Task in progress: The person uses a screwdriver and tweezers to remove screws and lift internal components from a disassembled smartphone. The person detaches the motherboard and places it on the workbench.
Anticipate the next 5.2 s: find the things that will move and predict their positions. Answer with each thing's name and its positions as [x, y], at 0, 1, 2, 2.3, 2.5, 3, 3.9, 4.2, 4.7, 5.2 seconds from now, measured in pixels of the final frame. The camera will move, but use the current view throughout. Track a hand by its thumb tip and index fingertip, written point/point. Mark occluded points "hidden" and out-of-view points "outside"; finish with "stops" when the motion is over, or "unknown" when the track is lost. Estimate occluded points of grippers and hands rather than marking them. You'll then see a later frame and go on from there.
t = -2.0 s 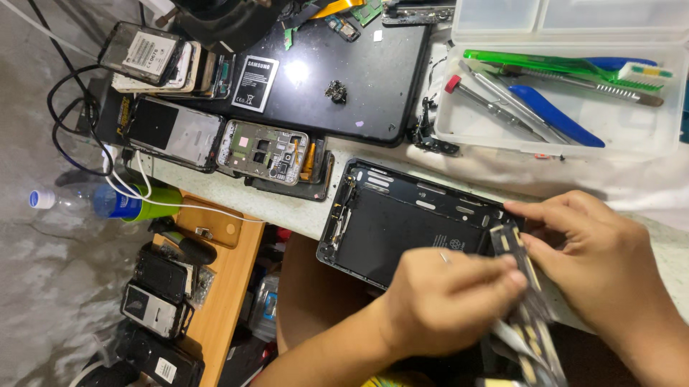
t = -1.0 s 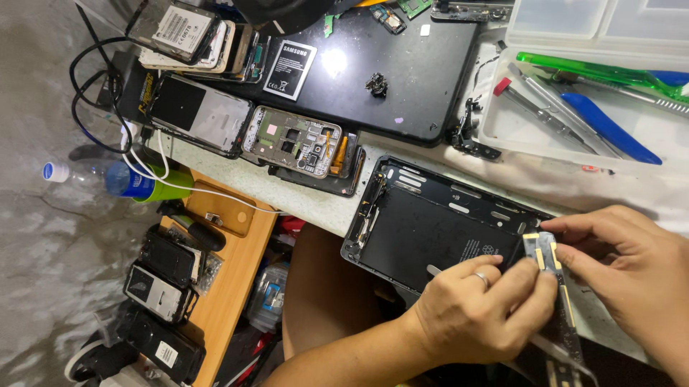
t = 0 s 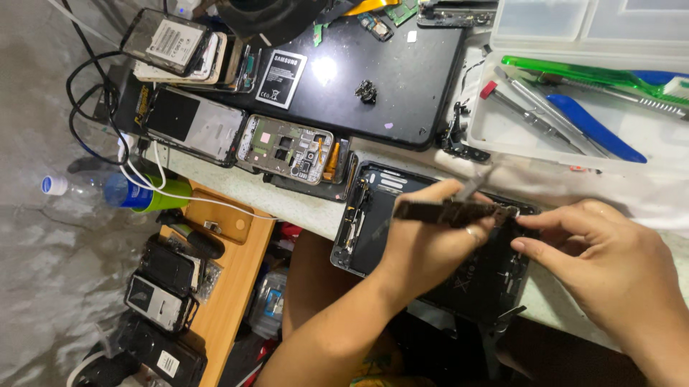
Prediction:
long narrow motherboard: [452, 213] [497, 297] [419, 206] [441, 207] [469, 191] [526, 174] [562, 185] stops
metal tweezers: [469, 188] [530, 309] [402, 195] [426, 201] [424, 209] [415, 169] [427, 169] [431, 171] [434, 173] [429, 171]
left hand: [495, 221]/[488, 210] [515, 282]/[499, 279] [449, 211]/[450, 206] [466, 215]/[476, 210] [461, 199]/[468, 205] [442, 153]/[450, 168] [467, 161]/[460, 175] [468, 164]/[468, 175] [470, 167]/[467, 181] [465, 164]/[465, 176]
right hand: [521, 249]/[527, 225] [528, 248]/[536, 201] [525, 248]/[542, 197] [522, 236]/[520, 189] [545, 218]/[541, 187] [602, 203]/[593, 168] outside/[663, 159] outside/[672, 156] [667, 183]/outside [679, 171]/outside

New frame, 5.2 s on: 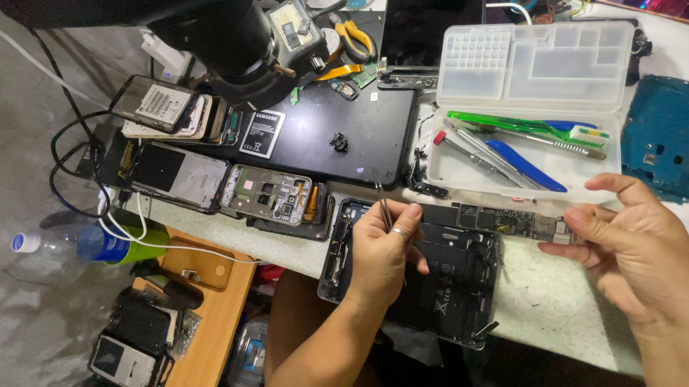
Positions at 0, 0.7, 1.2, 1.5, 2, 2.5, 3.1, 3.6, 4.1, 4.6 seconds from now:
long narrow motherboard: [493, 220] [470, 237] [482, 218] [483, 220] [478, 221] [482, 224] [466, 229] [402, 185] [403, 207] hidden
metal tweezers: [385, 215] [379, 216] [375, 218] [376, 215] [372, 212] [370, 213] [370, 216] [301, 170] [310, 172] hidden
left hand: [413, 208]/[415, 218] [411, 207]/[407, 224] [392, 201]/[413, 201] [397, 205]/[411, 206] [394, 200]/[402, 209] [387, 200]/[408, 205] [391, 201]/[406, 204] [318, 151]/[334, 163] [330, 164]/[341, 148] [310, 169]/[310, 173]
right hand: [574, 206]/[586, 185] [521, 270]/[527, 242] [523, 251]/[520, 240] [524, 254]/[527, 240] [517, 256]/[527, 243] [524, 248]/[519, 244] [506, 256]/[501, 242] [435, 219]/[430, 202] [441, 230]/[426, 227] [474, 192]/[476, 177]

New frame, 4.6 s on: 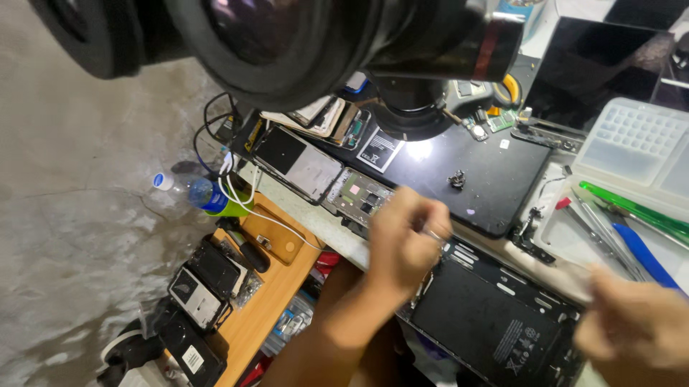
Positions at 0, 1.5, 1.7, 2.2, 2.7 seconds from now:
left hand: [439, 212]/[438, 216] [481, 223]/[489, 245] [485, 225]/[491, 242] [483, 227]/[490, 241] [476, 216]/[497, 243]
right hand: [585, 283]/[593, 270] [665, 260]/[633, 268] [664, 259]/[632, 279] [663, 264]/[633, 287] [669, 266]/[648, 289]

